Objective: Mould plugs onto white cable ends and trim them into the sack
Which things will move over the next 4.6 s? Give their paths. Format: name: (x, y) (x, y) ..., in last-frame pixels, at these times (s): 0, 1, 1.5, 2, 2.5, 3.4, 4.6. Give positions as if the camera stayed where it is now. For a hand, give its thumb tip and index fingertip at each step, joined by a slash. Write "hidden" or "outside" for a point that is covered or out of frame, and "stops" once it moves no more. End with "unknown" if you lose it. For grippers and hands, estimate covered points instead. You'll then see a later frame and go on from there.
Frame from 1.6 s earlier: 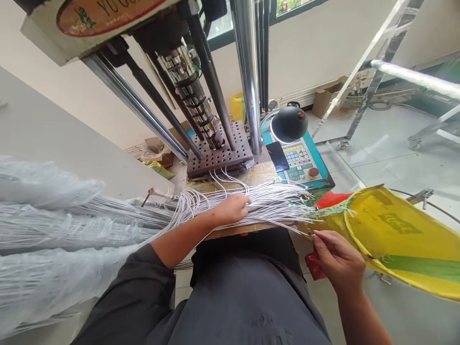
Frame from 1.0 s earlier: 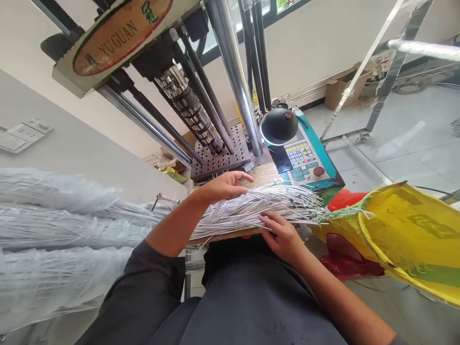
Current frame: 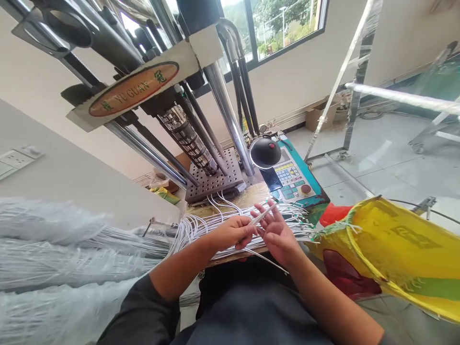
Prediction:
bunch of white cables with green connector ends: (259, 218) (283, 218) (273, 215) (257, 222) (230, 231) (65, 249) (235, 244)
left hand: (256, 226)/(253, 234) (277, 223)/(283, 223) (272, 214)/(276, 216) (262, 225)/(267, 227) (231, 234)/(239, 233) (58, 243)/(64, 241) (247, 221)/(247, 226)
right hand: (268, 234)/(270, 201) (313, 202)/(293, 202) (287, 211)/(276, 210) (261, 215)/(256, 197) (219, 240)/(228, 199) (225, 201)/(226, 202) (261, 217)/(259, 209)

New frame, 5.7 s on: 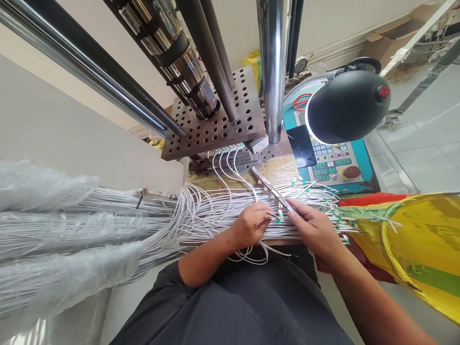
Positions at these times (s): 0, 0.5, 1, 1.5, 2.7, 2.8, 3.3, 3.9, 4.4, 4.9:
bunch of white cables with green connector ends: (263, 235) (262, 234) (261, 234) (261, 233) (260, 227) (259, 227) (258, 225) stops
left hand: (271, 220)/(277, 221) (270, 219)/(276, 220) (267, 217)/(273, 218) (271, 215)/(273, 219) (268, 210)/(270, 213) (268, 209)/(268, 214) (268, 206)/(263, 213) (267, 208)/(266, 209) (260, 202)/(259, 204) (261, 201)/(262, 206)

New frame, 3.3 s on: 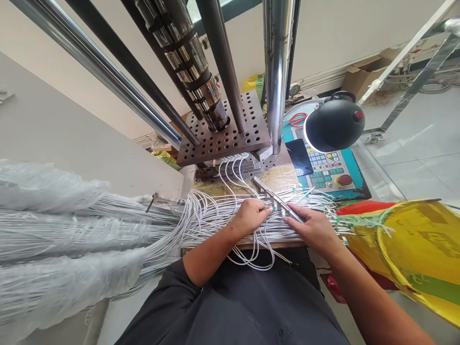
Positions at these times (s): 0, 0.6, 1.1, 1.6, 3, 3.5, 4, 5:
bunch of white cables with green connector ends: (263, 228) (263, 224) (263, 224) (263, 224) (262, 221) (262, 218) stops
left hand: (272, 210)/(267, 217) (272, 211)/(270, 212) (265, 206)/(263, 208) (266, 205)/(267, 210) (258, 198)/(258, 200) (258, 198)/(256, 204) (258, 198)/(257, 203) (263, 196)/(260, 200)

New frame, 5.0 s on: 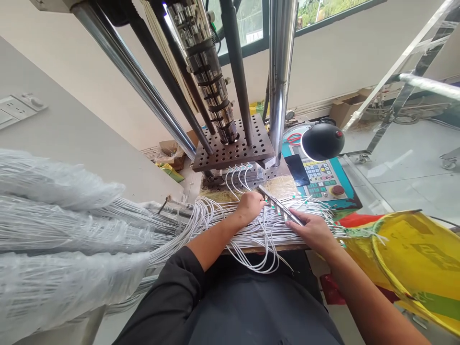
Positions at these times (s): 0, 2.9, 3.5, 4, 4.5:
slotted metal jig bar: (280, 205) (286, 203) (286, 203) (286, 203) (290, 207)
slotted metal jig bar: (239, 168) hidden hidden (241, 192) hidden
left hand: (267, 202)/(264, 206) (234, 179)/(232, 185) unknown

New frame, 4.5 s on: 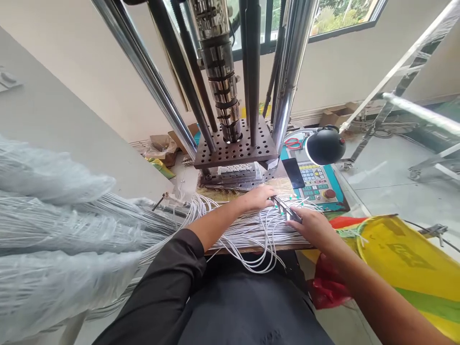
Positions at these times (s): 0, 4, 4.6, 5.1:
bunch of white cables with green connector ends: (270, 225) (247, 191) (245, 189) (239, 186)
left hand: (274, 204)/(279, 199) (237, 175)/(240, 171) (234, 171)/(237, 165) (226, 172)/(231, 168)

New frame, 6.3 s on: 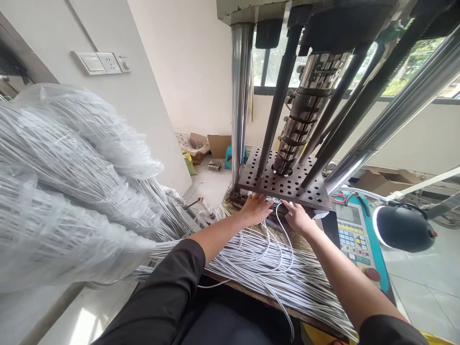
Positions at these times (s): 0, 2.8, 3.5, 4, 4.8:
single white cable: (284, 310) (284, 310) (284, 310) (219, 293) (280, 270)
left hand: (270, 211)/(273, 201) (218, 274)/(208, 259) (205, 295)/(196, 272) (192, 289)/(199, 296) (209, 258)/(211, 263)
right hand: (289, 214)/(281, 201) (301, 312)/(313, 300) outside/(286, 328) (228, 304)/(223, 288) (315, 276)/(324, 273)

